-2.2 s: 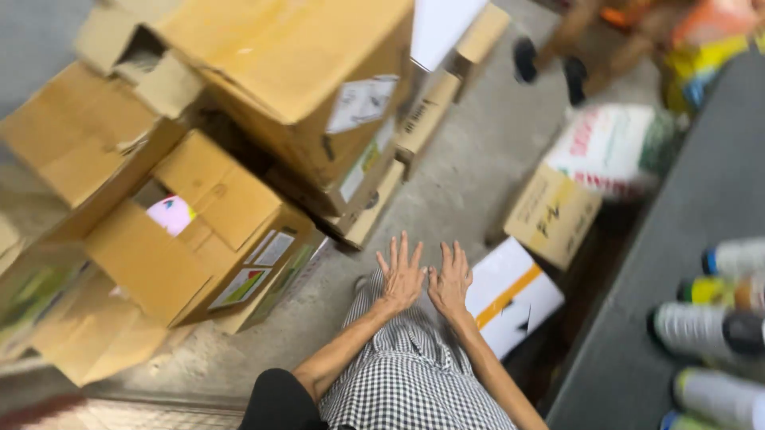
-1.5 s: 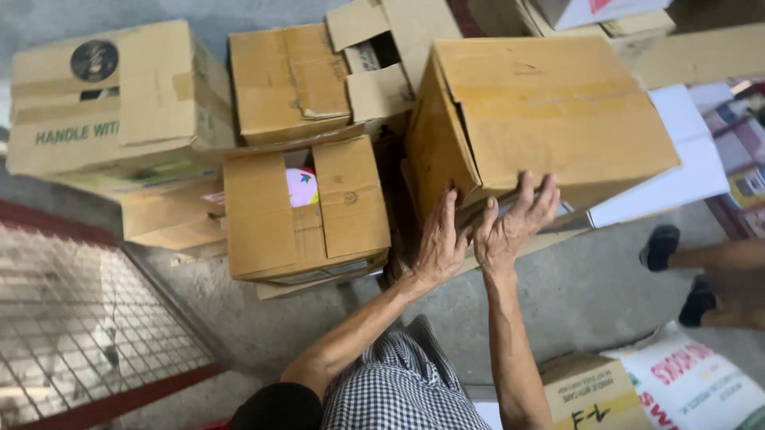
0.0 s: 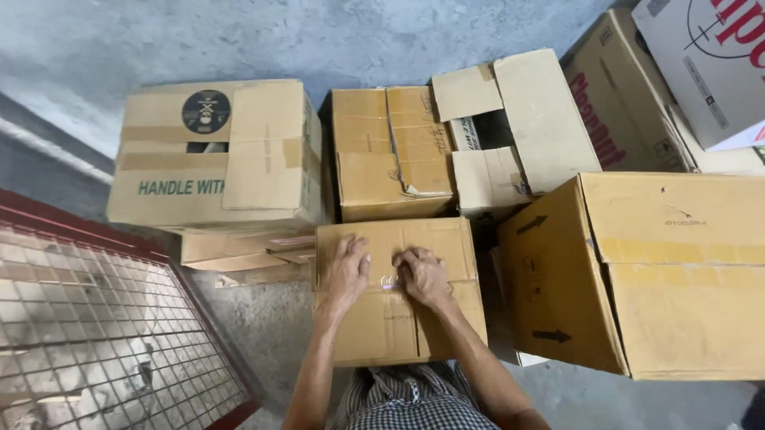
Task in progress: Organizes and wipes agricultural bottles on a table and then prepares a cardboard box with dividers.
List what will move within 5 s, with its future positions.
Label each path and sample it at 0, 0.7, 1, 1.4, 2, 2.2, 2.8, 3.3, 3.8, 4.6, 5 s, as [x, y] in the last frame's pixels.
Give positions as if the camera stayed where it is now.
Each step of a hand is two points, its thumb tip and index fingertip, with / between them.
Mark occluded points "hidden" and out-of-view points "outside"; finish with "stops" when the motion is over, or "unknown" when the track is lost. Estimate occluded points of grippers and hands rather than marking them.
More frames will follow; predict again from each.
"Handle with care" cardboard box: [215, 155] [215, 155] [215, 155] [215, 155] [304, 154] [319, 127] [308, 125] [297, 146] [247, 151] [495, 208] [500, 202]
brown carton with purple item inside: [398, 290] [399, 271] [396, 257] [404, 274] [471, 278] stops
left hand: [363, 253]/[364, 238] [407, 216]/[379, 183] [419, 211]/[398, 173] [382, 202]/[359, 177] [369, 204]/[360, 191] [431, 205]/[438, 189] [219, 177]/[186, 184] [215, 210]/[216, 199] [114, 272]/[123, 232] [445, 215]/[443, 188] [468, 288]/[465, 225]
right hand: [400, 269]/[397, 264] [415, 194]/[425, 168] [421, 178]/[433, 152] [423, 188]/[434, 163] [417, 208]/[435, 177] [436, 197]/[420, 198] [398, 195]/[404, 160] [406, 182]/[408, 161] [441, 224]/[432, 223] [441, 316]/[456, 272] [441, 429]/[440, 377]

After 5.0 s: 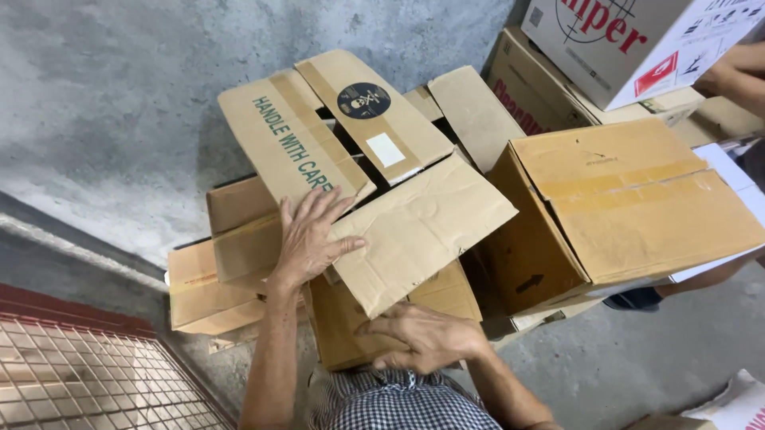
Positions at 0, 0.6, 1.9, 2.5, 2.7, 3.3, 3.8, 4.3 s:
"Handle with care" cardboard box: [347, 161] [328, 140] [368, 191] [371, 201] [350, 209] [342, 233] [331, 226] [321, 217]
cardboard divider grid: hidden hidden hidden [337, 285] [337, 285] [337, 285] [333, 275] [325, 230]
left hand: [367, 247]/[349, 199] [355, 230]/[330, 187] [348, 240]/[336, 238] [333, 226]/[306, 207] [310, 244]/[268, 231] [268, 289]/[239, 283] [252, 304]/[249, 295] [252, 290]/[233, 285]
right hand: [379, 366]/[372, 330] [394, 217]/[400, 183] [388, 270]/[402, 240] [395, 258]/[426, 218] [397, 261]/[418, 227] [422, 253]/[460, 205] [405, 232]/[427, 193] [397, 178]/[399, 158]

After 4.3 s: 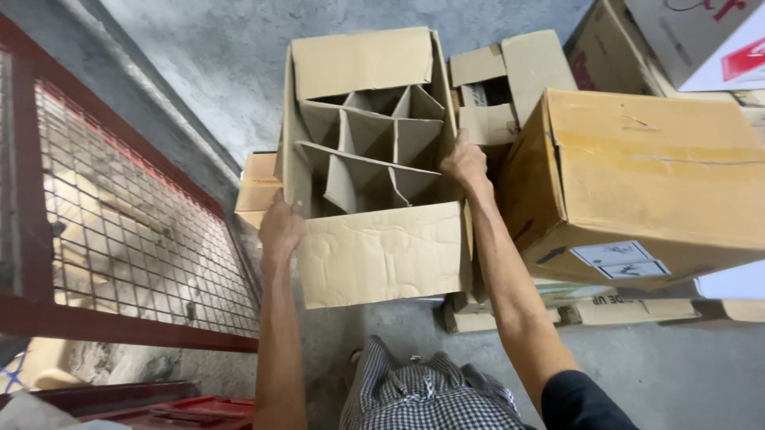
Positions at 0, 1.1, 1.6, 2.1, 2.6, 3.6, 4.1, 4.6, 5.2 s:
"Handle with care" cardboard box: [373, 161] [347, 190] [338, 199] [344, 191] [353, 183] [348, 183] [348, 183] [348, 183] [364, 190]
cardboard divider grid: [373, 149] [367, 169] [356, 188] [359, 175] [359, 175] [356, 174] [356, 186] [358, 177] [366, 179]
left hand: [298, 204]/[285, 198] [326, 146]/[319, 138] [316, 165]/[306, 145] [334, 108]/[321, 54] [344, 94]/[338, 76] [334, 160]/[331, 165] [334, 165]/[332, 173] [333, 156]/[333, 161] [270, 230]/[253, 214]
right hand: [451, 154]/[459, 136] [432, 184]/[448, 159] [424, 202]/[437, 180] [429, 221]/[441, 199] [434, 208]/[447, 191] [387, 149]/[397, 126] [396, 132]/[396, 124] [398, 136]/[398, 112] [435, 219]/[466, 186]

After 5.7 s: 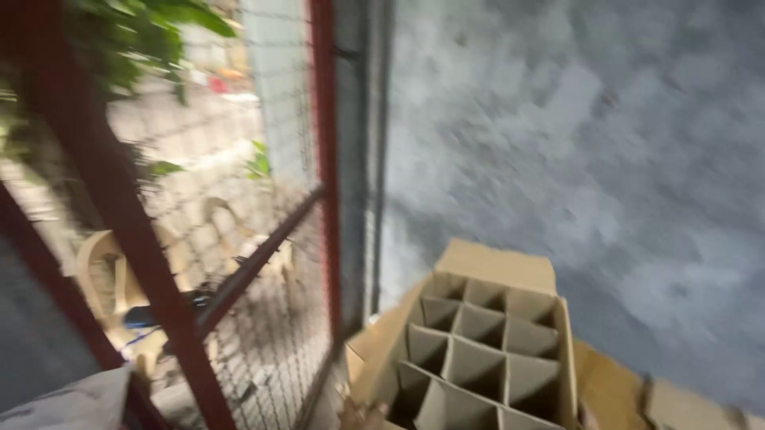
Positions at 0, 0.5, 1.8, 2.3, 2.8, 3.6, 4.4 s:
"Handle with care" cardboard box: [478, 352] [439, 301] hidden [415, 272] [314, 307] outside [375, 338]
cardboard divider grid: [476, 352] [437, 302] hidden [418, 278] [312, 314] outside [380, 327]
right hand: [564, 414]/[575, 389] [521, 336]/[528, 308] unknown

